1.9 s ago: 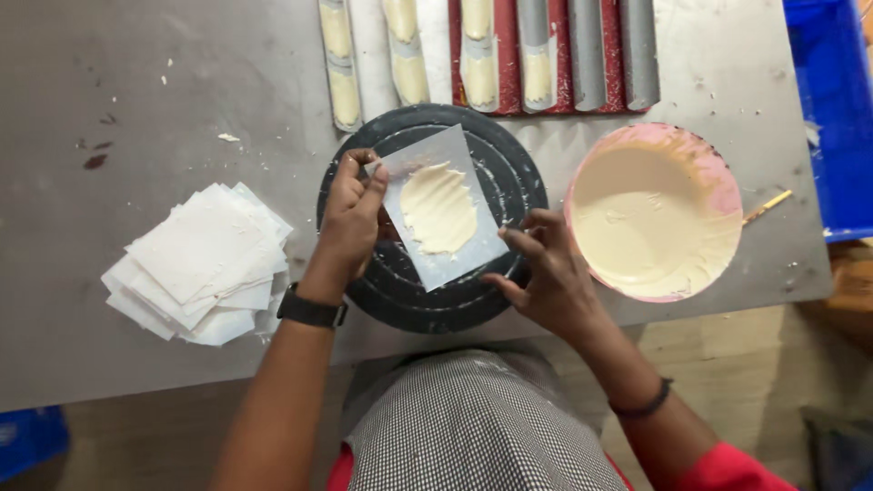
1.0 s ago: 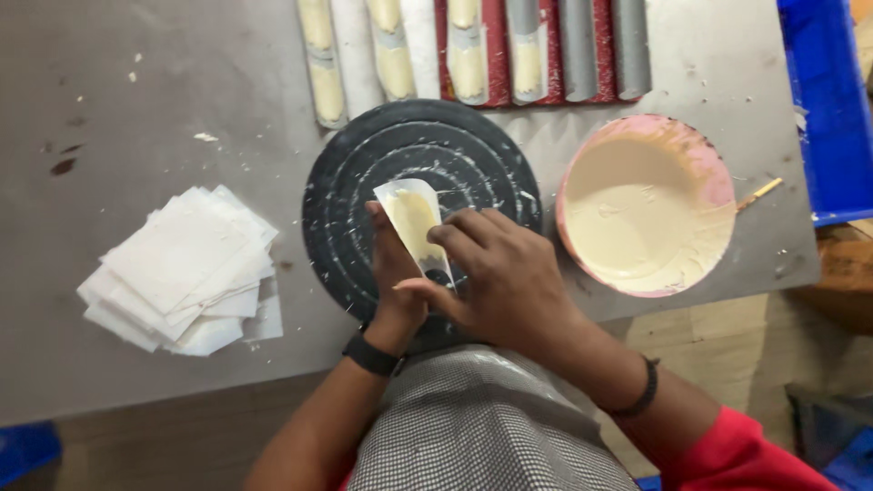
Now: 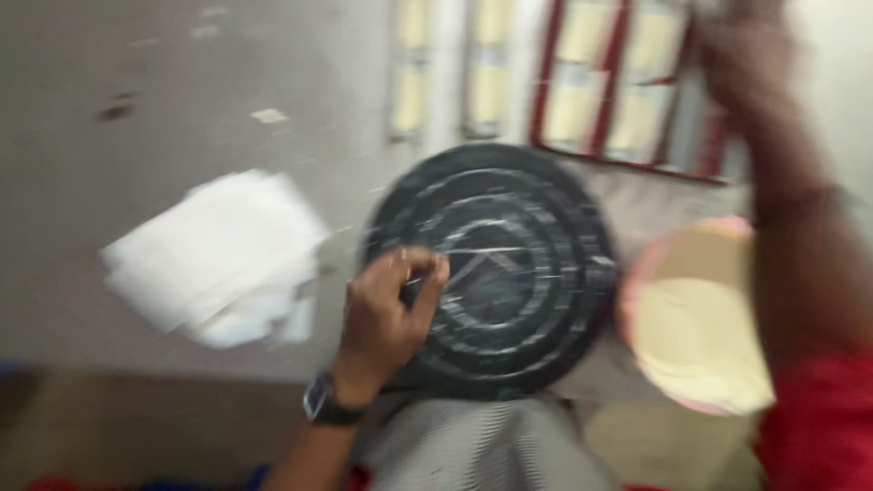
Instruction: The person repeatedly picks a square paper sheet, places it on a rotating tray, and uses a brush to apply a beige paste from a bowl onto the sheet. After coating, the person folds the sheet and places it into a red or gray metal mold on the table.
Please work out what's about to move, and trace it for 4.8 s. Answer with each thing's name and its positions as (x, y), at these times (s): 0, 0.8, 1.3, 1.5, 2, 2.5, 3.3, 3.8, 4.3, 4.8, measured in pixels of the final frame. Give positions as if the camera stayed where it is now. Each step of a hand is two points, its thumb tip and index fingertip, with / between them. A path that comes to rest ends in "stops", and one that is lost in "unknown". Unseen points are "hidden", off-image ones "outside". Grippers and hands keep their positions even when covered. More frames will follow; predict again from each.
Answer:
square paper sheet: (211, 248) (342, 223) (488, 274) (464, 264) (449, 261) (478, 272) (488, 260) (495, 256) (488, 270) (487, 268)
wooden-handled brush: (843, 346) (843, 346) (843, 346) (832, 332) outside (749, 345) (533, 336) (503, 334) (826, 283) (839, 427)
left hand: (430, 270)/(427, 266) (317, 208)/(292, 183) (468, 264)/(447, 221) (439, 254)/(418, 219) (426, 255)/(409, 233) (452, 270)/(442, 241) (484, 326)/(447, 226) (496, 329)/(453, 231) (493, 348)/(432, 240) (468, 320)/(443, 241)
right hand: (681, 17)/(707, 16) (496, 304)/(507, 257) (568, 278)/(614, 254) (807, 301)/(809, 322) outside (705, 305)/(712, 297) (504, 295)/(509, 286) (499, 271)/(497, 270) (697, 232)/(708, 227) (763, 336)/(776, 323)

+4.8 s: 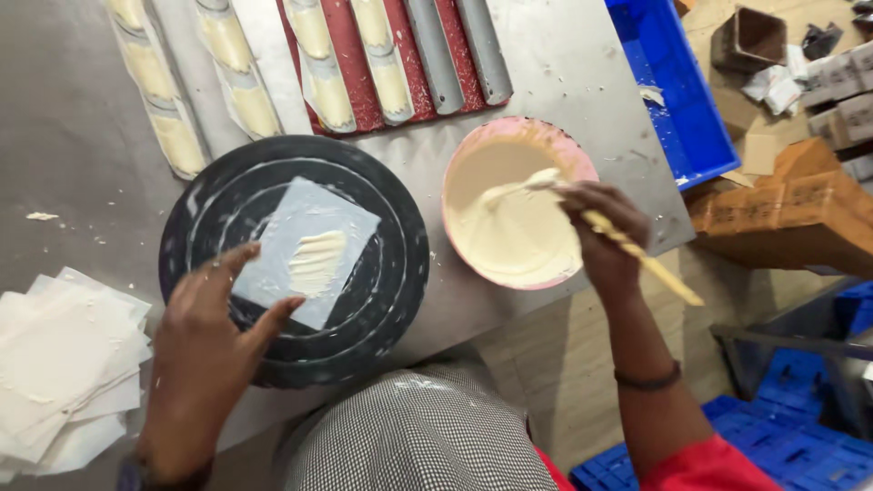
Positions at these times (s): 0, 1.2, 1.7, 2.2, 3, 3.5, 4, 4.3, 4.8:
wooden-handled brush: (621, 239) (329, 266) (399, 234) (534, 231) (337, 248) (328, 252) (351, 280) (367, 248) (572, 172)
round black turntable: (295, 261) (317, 249) (304, 254) (295, 259) (305, 253) (305, 253) (305, 253) (305, 253) (290, 261)
left hand: (304, 305)/(248, 245) (351, 299)/(260, 217) (347, 300)/(246, 232) (315, 293)/(242, 219) (353, 316)/(250, 226) (355, 315)/(255, 231) (351, 317)/(250, 231) (349, 317)/(248, 229) (339, 331)/(235, 242)
right hand: (563, 204)/(565, 189) (336, 239)/(330, 235) (366, 233)/(363, 226) (522, 219)/(519, 211) (315, 253)/(317, 241) (317, 240)/(315, 237) (350, 251)/(347, 247) (350, 241)/(351, 238) (495, 194)/(495, 187)

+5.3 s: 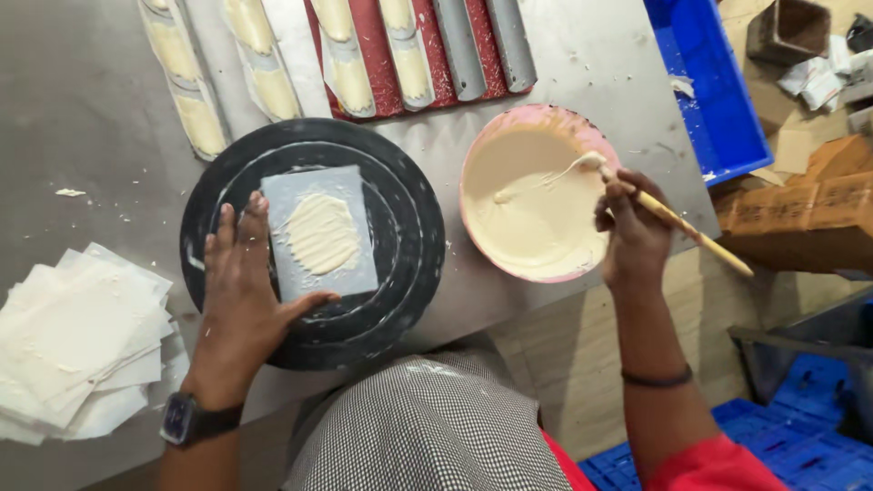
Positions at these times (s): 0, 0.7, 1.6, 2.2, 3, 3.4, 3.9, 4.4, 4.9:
square paper sheet: (321, 235) (335, 224) (330, 224) (328, 224) (325, 247) (338, 235) (344, 234) (341, 237) (331, 241)
wooden-handled brush: (666, 214) (298, 214) (350, 249) (389, 250) (662, 212) (396, 235) (350, 208) (412, 213) (676, 116)
left hand: (337, 299)/(259, 201) (375, 288)/(273, 204) (369, 291)/(264, 205) (362, 299)/(262, 204) (337, 305)/(256, 205) (363, 301)/(269, 208) (370, 299)/(270, 210) (364, 304)/(266, 209) (272, 233)/(244, 207)
right hand: (609, 184)/(610, 176) (316, 197)/(316, 189) (358, 226)/(354, 223) (369, 217)/(368, 205) (607, 186)/(609, 175) (367, 236)/(370, 222) (345, 210)/(347, 204) (382, 213)/(383, 206) (654, 114)/(641, 122)

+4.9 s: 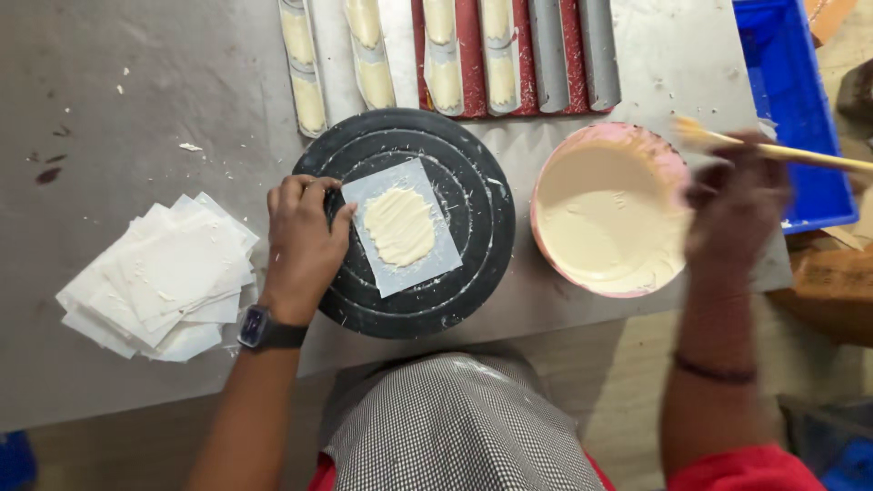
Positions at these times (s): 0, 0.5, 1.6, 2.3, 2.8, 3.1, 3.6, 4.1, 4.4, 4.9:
square paper sheet: (401, 226) (395, 221) (387, 245) outside outside stops
square paper sheet: (172, 271) (172, 271) (172, 271) (172, 271) (172, 271) (172, 271) (172, 271) (170, 260) (250, 219) (394, 226)
wooden-handled brush: (775, 150) (707, 224) (718, 220) stops
left hand: (353, 209)/(334, 182) (349, 185)/(345, 177) (338, 240)/(385, 220) (405, 231)/(387, 212) (420, 261)/(403, 245) (407, 237)/(395, 225) (225, 283)/(161, 240) (166, 253)/(117, 227) (234, 223)/(214, 216) (371, 250)/(333, 212)
right hand: (746, 147)/(729, 154) (701, 212)/(708, 223) (383, 301)/(408, 257) outside outside outside (416, 269)/(412, 244) (434, 269)/(433, 253) (415, 268)/(414, 233) (429, 245)/(456, 195)

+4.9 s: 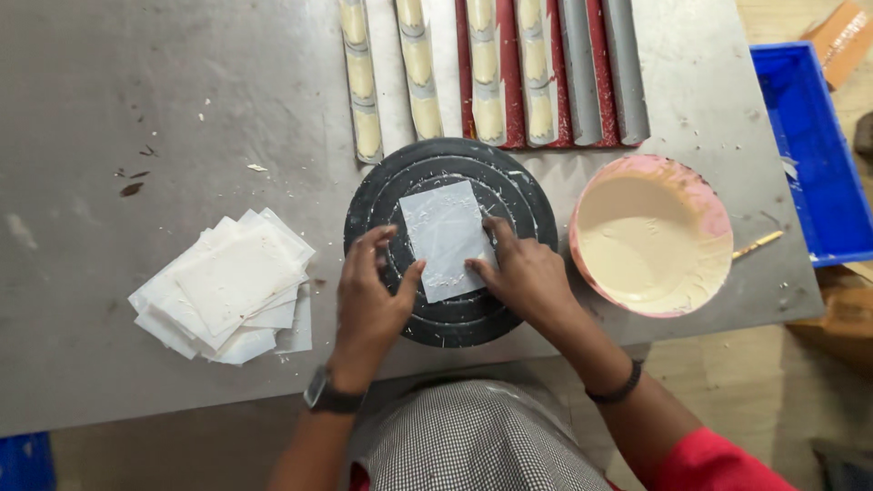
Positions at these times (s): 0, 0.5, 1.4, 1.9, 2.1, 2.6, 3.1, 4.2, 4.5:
square paper sheet: (446, 241) (451, 244) (454, 244) (461, 245) (461, 245) (446, 242) (445, 239) (475, 233) (458, 231)
wooden-handled brush: (746, 250) (746, 250) (668, 247) (803, 268) (756, 242) (491, 256) (475, 251) (779, 280) (735, 232)
left hand: (420, 263)/(388, 227) (410, 247)/(388, 217) (428, 252)/(413, 230) (424, 254)/(413, 235) (427, 262)/(406, 225) (460, 294)/(410, 219) (466, 294)/(414, 221) (443, 285)/(414, 227) (455, 287)/(399, 202)
right hand: (469, 263)/(495, 218) (730, 252)/(744, 270) (622, 259)/(624, 252) (746, 235)/(749, 222) (735, 226)/(722, 216) (466, 253)/(462, 245) (454, 235)/(447, 229) (714, 241)/(726, 227) (707, 223)/(698, 211)

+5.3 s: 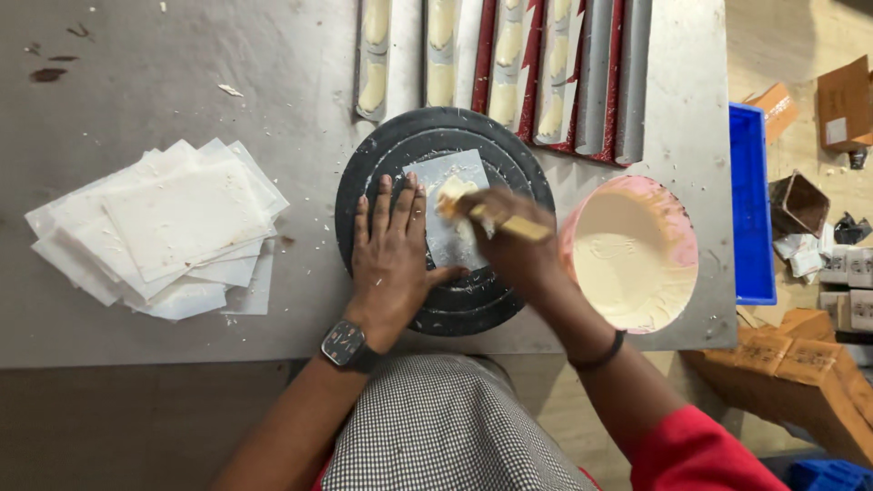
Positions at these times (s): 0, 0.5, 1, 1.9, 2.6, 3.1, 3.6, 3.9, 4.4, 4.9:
square paper sheet: (452, 209) (448, 208) (451, 209) (437, 226) (445, 222) (447, 223) (451, 225) (447, 226) (455, 222) (442, 213)
wooden-handled brush: (495, 218) (489, 251) (563, 235) (720, 311) (489, 205) (504, 225) (535, 229) (609, 245) (656, 296) (687, 256)
left hand: (465, 276)/(414, 187) (459, 276)/(410, 186) (464, 273)/(406, 187) (430, 264)/(397, 172) (449, 288)/(403, 180) (453, 288)/(405, 180) (448, 288)/(401, 180) (449, 296)/(396, 191) (429, 280)/(404, 192) (435, 278)/(404, 171)
right hand: (475, 202)/(473, 198) (480, 221)/(475, 221) (501, 217)/(501, 206) (688, 275)/(695, 266) (459, 201)/(459, 194) (477, 214)/(474, 208) (494, 221)/(494, 213) (543, 232)/(545, 222) (634, 266)/(635, 257) (636, 243)/(634, 225)

